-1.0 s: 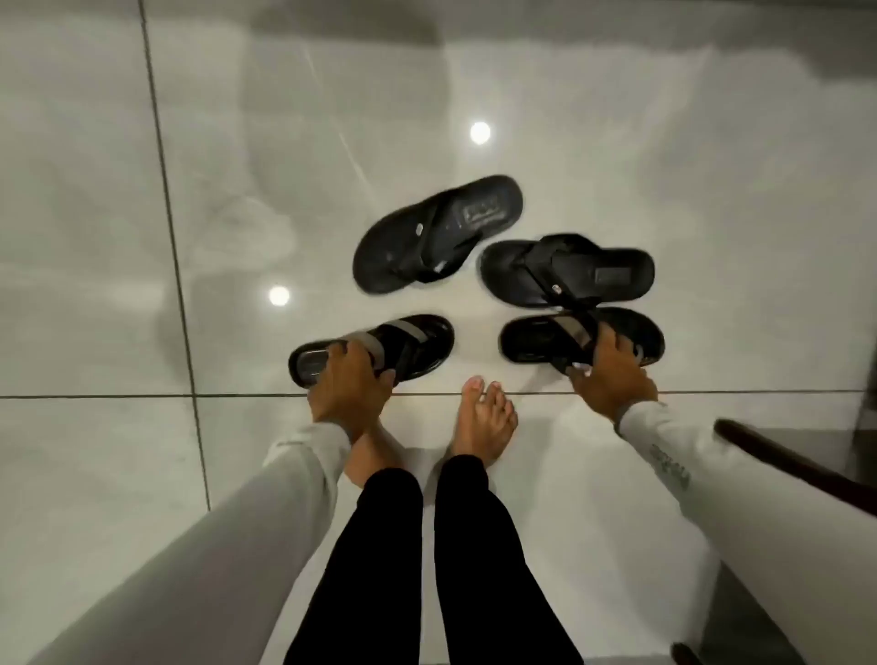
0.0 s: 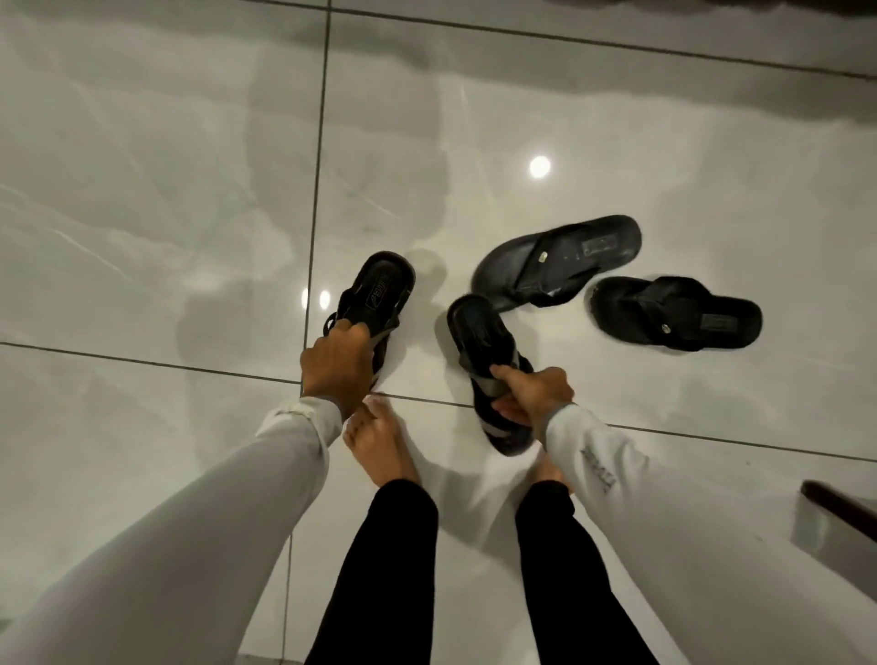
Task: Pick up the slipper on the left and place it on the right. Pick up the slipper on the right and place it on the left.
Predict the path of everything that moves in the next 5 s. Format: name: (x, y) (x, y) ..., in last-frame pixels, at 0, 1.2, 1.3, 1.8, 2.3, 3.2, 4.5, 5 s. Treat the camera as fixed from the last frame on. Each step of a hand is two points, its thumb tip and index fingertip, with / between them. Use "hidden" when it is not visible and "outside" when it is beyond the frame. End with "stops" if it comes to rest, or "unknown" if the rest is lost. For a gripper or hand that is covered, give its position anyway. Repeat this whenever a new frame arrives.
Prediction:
black sandal with grey straps: (367, 315) (344, 304) stops
black sandal with grey straps: (492, 373) (407, 299) (407, 299) (407, 299) (407, 299) (407, 299) (407, 299) (405, 306)
black flip-flop: (556, 262) (548, 260) (546, 262) (617, 315) (664, 297) (741, 258) (777, 221) (777, 221)
black flip-flop: (676, 314) (678, 313) (687, 315) (755, 308) (768, 293) outside outside hidden
left hand: (366, 346)/(358, 341) (534, 286)/(546, 287) (529, 298)/(547, 291) (672, 333)/(648, 317) (672, 339)/(676, 306) (771, 277)/(770, 212) (475, 332)/(443, 256) (344, 316)/(344, 313)
right hand: (485, 369)/(502, 390) (638, 312)/(657, 310) (651, 317)/(664, 311) (754, 347)/(736, 334) (759, 363)/(745, 329) (821, 301)/(833, 234) (530, 314)/(533, 243) (424, 309)/(416, 293)

